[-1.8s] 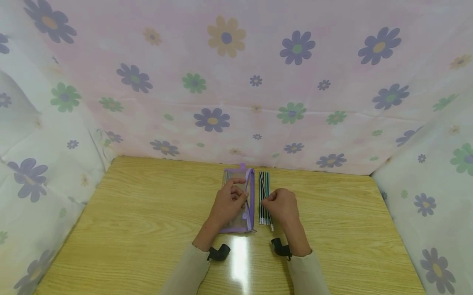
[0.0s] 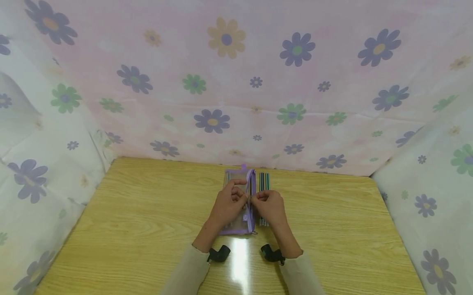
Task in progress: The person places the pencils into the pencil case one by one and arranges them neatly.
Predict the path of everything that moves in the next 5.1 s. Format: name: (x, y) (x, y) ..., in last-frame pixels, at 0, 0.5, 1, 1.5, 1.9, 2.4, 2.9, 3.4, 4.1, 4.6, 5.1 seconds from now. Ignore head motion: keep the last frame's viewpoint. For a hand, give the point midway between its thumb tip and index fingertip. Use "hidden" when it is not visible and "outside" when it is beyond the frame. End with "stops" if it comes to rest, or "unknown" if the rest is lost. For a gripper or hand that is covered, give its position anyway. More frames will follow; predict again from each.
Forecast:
right hand: (249, 199) (249, 198) (256, 196) (263, 195) (266, 197) (266, 200) (266, 202) (267, 206) (267, 206) (266, 205) (262, 205)

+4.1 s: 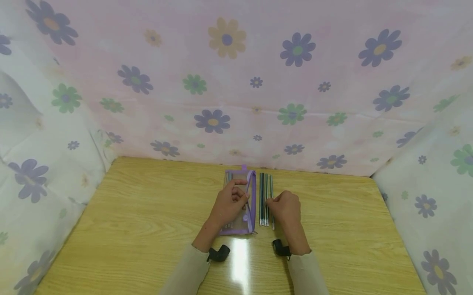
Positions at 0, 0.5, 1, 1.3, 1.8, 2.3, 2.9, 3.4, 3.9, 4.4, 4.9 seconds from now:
green striped pencil: (273, 202) (271, 202) (267, 202) (263, 201) (259, 203) (253, 204) (251, 202) (248, 202) (247, 203) hidden hidden
right hand: (267, 206) (266, 205) (263, 205) (259, 205) (255, 205) (250, 204) (248, 201) (246, 202) (246, 201) (252, 199) (260, 198)

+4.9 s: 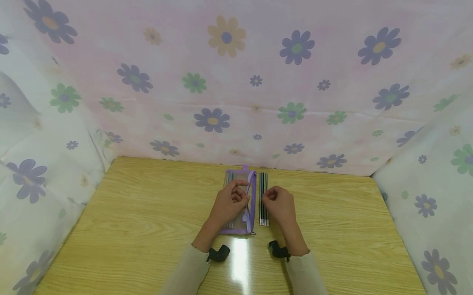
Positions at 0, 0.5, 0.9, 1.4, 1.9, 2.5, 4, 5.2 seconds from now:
blue striped pencil: (267, 199) (267, 199) (267, 199) (268, 199) (271, 200) (270, 201) (256, 203) (249, 202)
right hand: (260, 197) (264, 197) (264, 198) (264, 201) (264, 206) (264, 206) (253, 205) (248, 201)

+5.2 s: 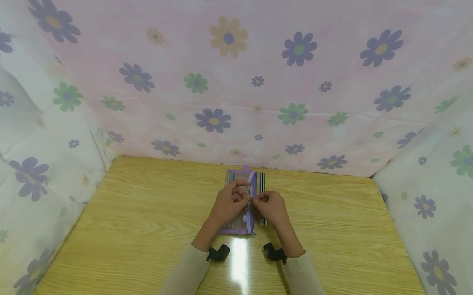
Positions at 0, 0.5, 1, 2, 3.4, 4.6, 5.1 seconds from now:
right hand: (249, 202) (253, 199) (262, 197) (263, 201) (264, 207) (261, 208) (258, 204)

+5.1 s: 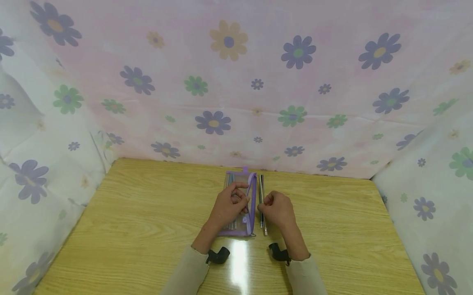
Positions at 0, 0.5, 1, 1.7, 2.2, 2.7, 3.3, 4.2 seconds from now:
dark striped pencil: (263, 205) (257, 205) (253, 204) (249, 204) hidden hidden hidden hidden
right hand: (258, 206) (253, 203) (249, 202) (247, 200) (253, 198) (260, 196) (261, 199) (267, 204)

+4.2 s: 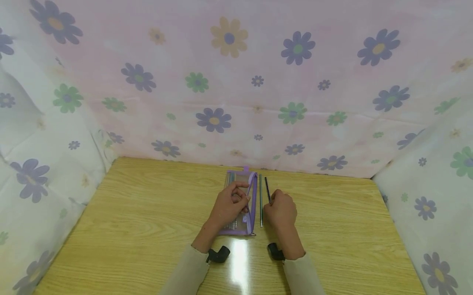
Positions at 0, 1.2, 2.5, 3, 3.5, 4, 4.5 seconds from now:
dark striped pencil: (271, 203) (276, 206) (260, 205) (256, 204) (254, 203) (249, 203) hidden
right hand: (267, 203) (271, 205) (256, 203) (251, 199) (251, 198) (249, 197) (254, 196)

